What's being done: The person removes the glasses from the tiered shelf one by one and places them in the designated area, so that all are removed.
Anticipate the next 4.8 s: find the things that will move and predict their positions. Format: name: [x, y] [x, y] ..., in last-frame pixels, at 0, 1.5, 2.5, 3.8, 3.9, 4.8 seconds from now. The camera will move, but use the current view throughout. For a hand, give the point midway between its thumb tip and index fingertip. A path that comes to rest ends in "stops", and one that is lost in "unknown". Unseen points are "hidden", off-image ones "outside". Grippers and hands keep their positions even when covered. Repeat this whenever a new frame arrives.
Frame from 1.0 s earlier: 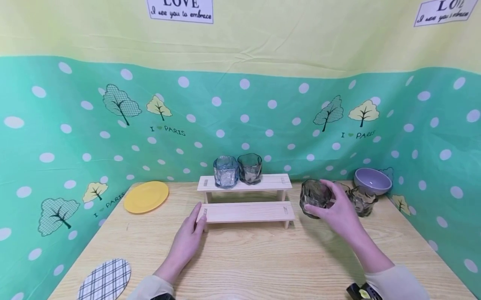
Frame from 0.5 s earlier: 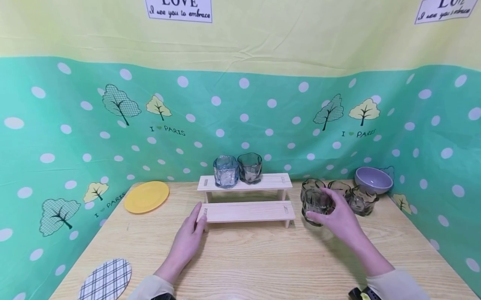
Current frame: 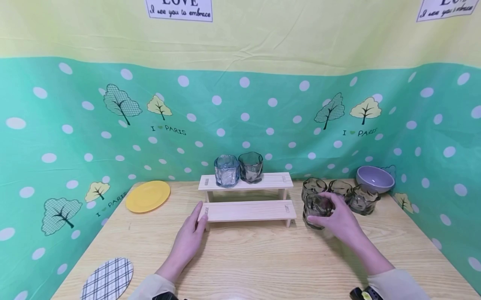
right hand: [313, 207] [313, 200] [269, 165] [247, 162] stops

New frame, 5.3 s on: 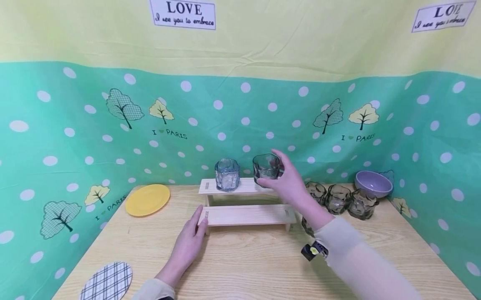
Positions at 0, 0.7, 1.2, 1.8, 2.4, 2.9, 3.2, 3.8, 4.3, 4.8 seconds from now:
smoky gray faceted glass: [267, 170] [292, 177] [317, 183] [343, 194] [354, 208] [351, 219] [349, 221] [346, 223] stops
right hand: [263, 164] [290, 169] [314, 174] [341, 186] [352, 201] [349, 214] [347, 217] [345, 220] [343, 221] [347, 217]

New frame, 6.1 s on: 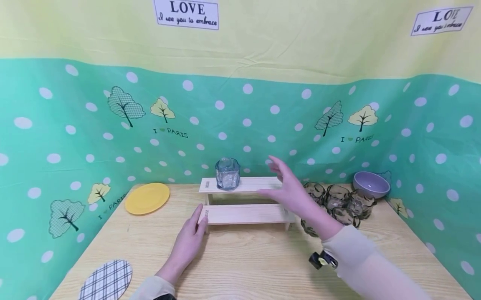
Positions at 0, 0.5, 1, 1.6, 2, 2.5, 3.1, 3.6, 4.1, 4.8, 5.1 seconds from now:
blue faceted glass: [228, 173] [228, 173] [228, 173] [228, 174] [229, 175] [231, 177] [243, 179] [260, 183] [288, 189] [331, 195] [348, 199]
right hand: [261, 173] [236, 168] [226, 166] [223, 167] [222, 169] [224, 171] [236, 173] [255, 177] [282, 182] [326, 187] [347, 191]

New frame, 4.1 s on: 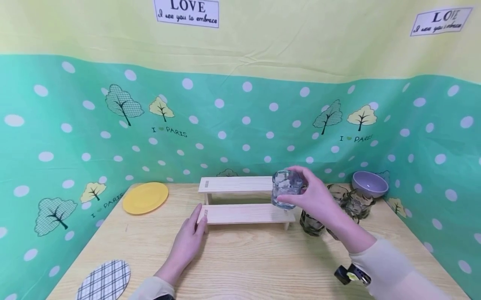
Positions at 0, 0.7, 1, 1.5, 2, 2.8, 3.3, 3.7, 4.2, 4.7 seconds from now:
blue faceted glass: [288, 189] [331, 195] [348, 199] [370, 206] [381, 217] [376, 226] stops
right hand: [282, 182] [326, 187] [347, 191] [373, 198] [385, 208] [376, 219] [376, 221] [376, 222] [376, 221] [375, 216]

